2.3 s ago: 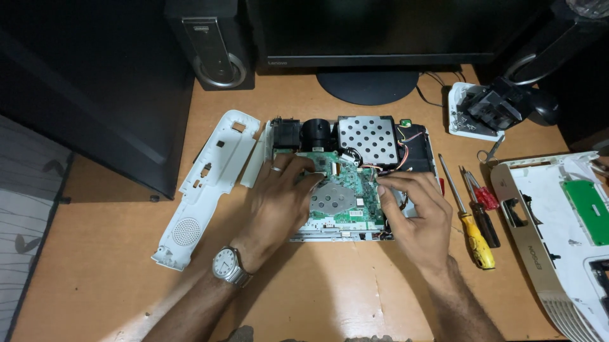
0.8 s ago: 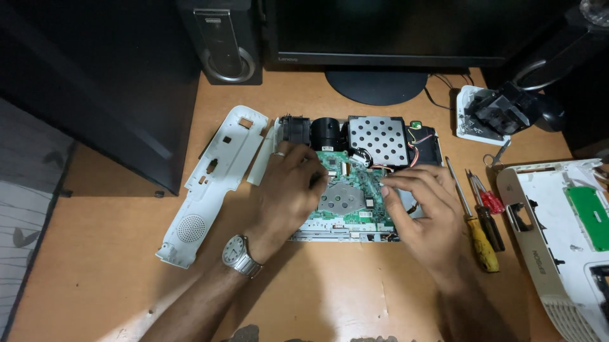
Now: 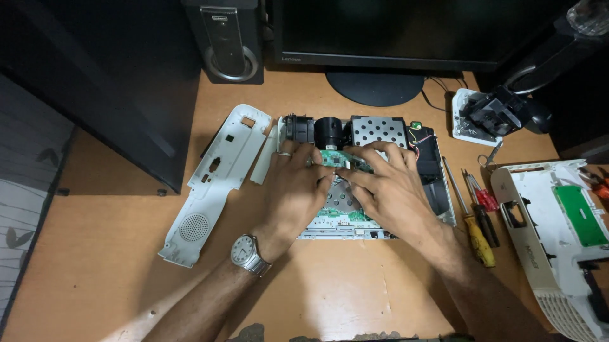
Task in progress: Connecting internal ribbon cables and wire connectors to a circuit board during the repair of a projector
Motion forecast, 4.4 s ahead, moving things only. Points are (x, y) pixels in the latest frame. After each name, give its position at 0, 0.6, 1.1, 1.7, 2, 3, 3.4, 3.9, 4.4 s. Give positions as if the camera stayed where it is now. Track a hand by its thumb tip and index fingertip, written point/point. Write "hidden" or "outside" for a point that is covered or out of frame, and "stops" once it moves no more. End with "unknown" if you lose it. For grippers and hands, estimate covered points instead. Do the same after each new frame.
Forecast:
left hand: (335, 178)/(330, 179) (332, 175)/(331, 166) (294, 156)/(296, 151) (291, 171)/(298, 168) (296, 173)/(301, 171) (296, 174)/(302, 173) (302, 178)/(312, 168) (305, 181)/(307, 177) (308, 187)/(307, 180)
right hand: (354, 182)/(343, 182) (356, 182)/(346, 180) (340, 168)/(335, 165) (321, 172)/(318, 170) (320, 175)/(317, 171) (325, 173)/(315, 158) (324, 175)/(316, 157) (325, 175)/(319, 161) (434, 167)/(433, 157)

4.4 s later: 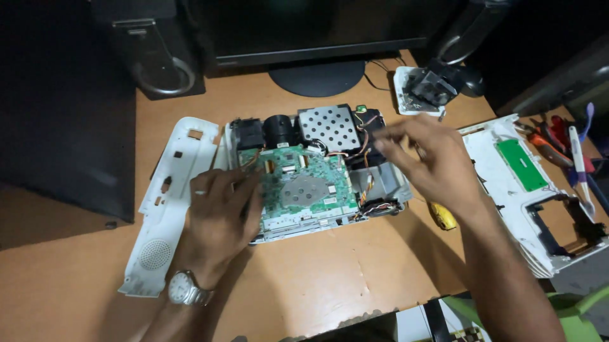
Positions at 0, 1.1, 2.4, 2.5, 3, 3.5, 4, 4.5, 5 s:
multicolored wire bundle with white connector: (368, 182) (354, 184) (346, 173) (347, 173) (352, 187) (347, 191) (346, 190) (350, 184) (346, 188)
right hand: (376, 145)/(374, 135) (348, 175)/(356, 174) (351, 186)/(361, 191) (351, 187)/(359, 192) (349, 183)/(347, 190) (343, 179)/(354, 188) (342, 179)/(347, 184) (353, 169)/(354, 174) (353, 170)/(350, 174)

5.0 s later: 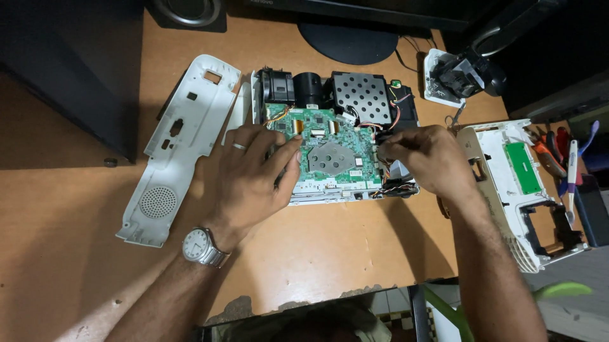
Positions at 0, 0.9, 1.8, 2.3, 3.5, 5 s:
left hand: (294, 149)/(300, 144) (294, 151)/(304, 142) (303, 164)/(301, 149) (306, 164)/(303, 156) (301, 161)/(302, 150) (304, 159)/(303, 150)
right hand: (387, 147)/(381, 150) (380, 144)/(379, 147) (379, 145)/(375, 150) (378, 143)/(378, 146) (383, 143)/(381, 150) (407, 132)/(401, 136)

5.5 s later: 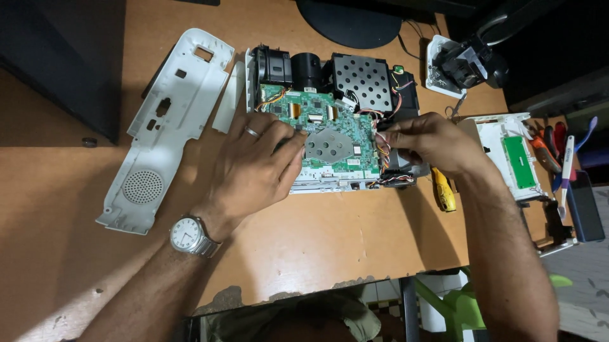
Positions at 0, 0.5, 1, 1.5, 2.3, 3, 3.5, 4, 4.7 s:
left hand: (300, 145)/(302, 137) (295, 147)/(303, 140) (325, 158)/(340, 148) (364, 150)/(369, 153) (369, 146)/(368, 150) (361, 141)/(372, 134) (350, 122)/(360, 130) (338, 119)/(353, 129) (347, 122)/(360, 132)
right hand: (382, 140)/(376, 139) (382, 127)/(378, 134) (391, 142)/(387, 137) (387, 155)/(389, 155) (386, 156)/(384, 160) (385, 146)/(379, 154) (387, 136)/(378, 135) (380, 135)/(377, 137) (382, 138)/(381, 142)

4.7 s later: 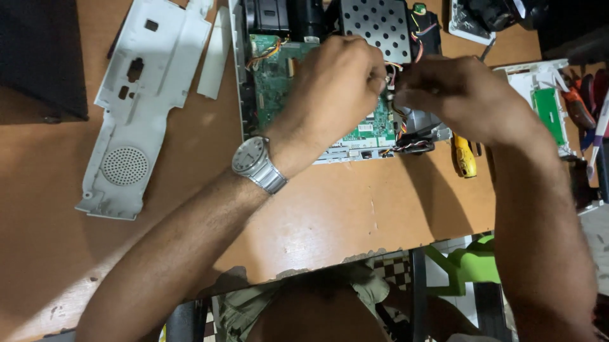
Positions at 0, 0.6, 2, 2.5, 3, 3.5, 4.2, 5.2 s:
left hand: (359, 78)/(375, 90) (401, 96)/(387, 121) (342, 75)/(355, 91) (342, 71)/(359, 82) (350, 74)/(360, 80) (354, 77)/(359, 71) (355, 78)/(357, 71) (359, 77)/(354, 61)
right hand: (400, 96)/(399, 101) (403, 102)/(399, 100) (404, 94)/(398, 98) (398, 93)/(397, 94) (394, 91)/(396, 91) (391, 88)/(393, 94) (398, 88)/(397, 93) (387, 91)/(396, 93)

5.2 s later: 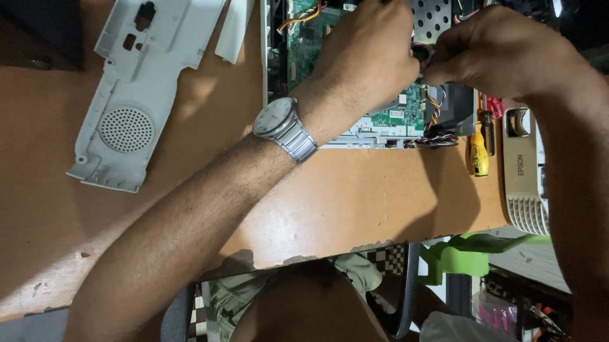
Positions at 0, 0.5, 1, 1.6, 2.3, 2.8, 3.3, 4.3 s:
multicolored wire bundle with white connector: (434, 100) (433, 113) (433, 114) (431, 116) (434, 112) (438, 105) (445, 101) (446, 100)
left hand: (398, 60)/(396, 41) (397, 59)/(397, 46) (396, 56)/(392, 52) (395, 55)/(394, 43) (397, 53)/(396, 47) (437, 76)/(429, 86) (440, 83)/(439, 88) (442, 86)/(440, 95)
right hand: (426, 79)/(435, 82) (439, 116)/(446, 122) (443, 105)/(442, 113) (441, 106)/(441, 116) (445, 100)/(450, 110) (447, 90)/(472, 123) (453, 92)/(458, 87) (449, 90)/(443, 94)

